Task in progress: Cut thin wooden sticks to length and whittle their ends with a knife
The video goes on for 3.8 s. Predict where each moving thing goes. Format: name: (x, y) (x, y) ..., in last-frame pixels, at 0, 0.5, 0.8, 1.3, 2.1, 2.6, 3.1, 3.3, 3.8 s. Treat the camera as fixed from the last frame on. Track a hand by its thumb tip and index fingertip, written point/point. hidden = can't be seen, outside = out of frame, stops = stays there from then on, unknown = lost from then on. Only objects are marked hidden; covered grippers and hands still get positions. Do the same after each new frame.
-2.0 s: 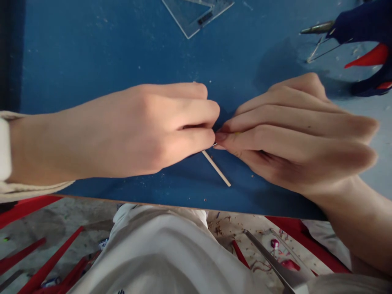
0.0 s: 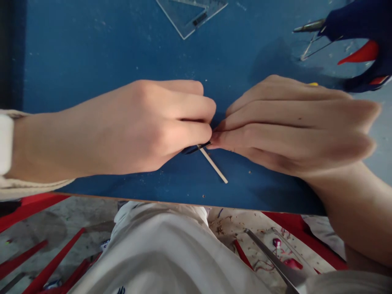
craft knife with dark blade: (205, 145) (215, 138) (214, 139) (219, 137) (215, 142) (209, 144) (215, 139) (207, 145) (206, 147)
left hand: (193, 123)/(186, 146) (195, 130)/(193, 146) (163, 184)/(219, 146) (197, 123)/(185, 142) (206, 130)/(198, 147) (193, 128)/(207, 132) (195, 132)/(199, 138) (201, 128)/(209, 133) (196, 132)/(197, 137)
right hand: (220, 133)/(222, 143) (219, 135)/(218, 137) (231, 131)/(221, 133) (228, 130)/(222, 134) (227, 134)/(220, 136) (234, 192)/(231, 168) (235, 170)/(228, 151) (220, 139)/(210, 144) (233, 142)/(210, 144)

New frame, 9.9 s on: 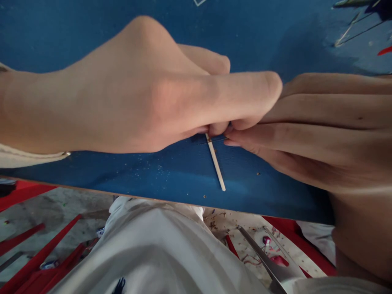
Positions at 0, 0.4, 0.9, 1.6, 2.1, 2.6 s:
craft knife with dark blade: hidden hidden (217, 142) (221, 139) (224, 135) (224, 139)
left hand: (212, 109)/(205, 122) (204, 108)/(208, 115) (217, 97)/(240, 118) (226, 104)/(213, 121) (212, 99)/(193, 119) (156, 82)/(197, 119)
right hand: (244, 137)/(225, 143) (244, 140)/(222, 146) (244, 141)/(225, 148) (267, 122)/(238, 132) (257, 142)/(232, 143) (254, 147)/(232, 149)

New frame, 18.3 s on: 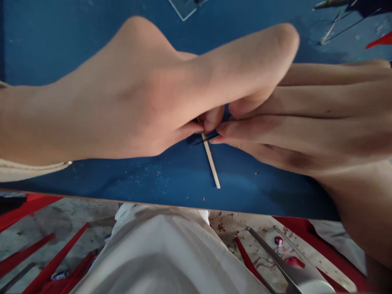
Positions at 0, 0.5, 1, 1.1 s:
left hand: (200, 113)/(213, 138) (201, 112)/(257, 101) (228, 112)/(245, 108) (238, 115)/(241, 112)

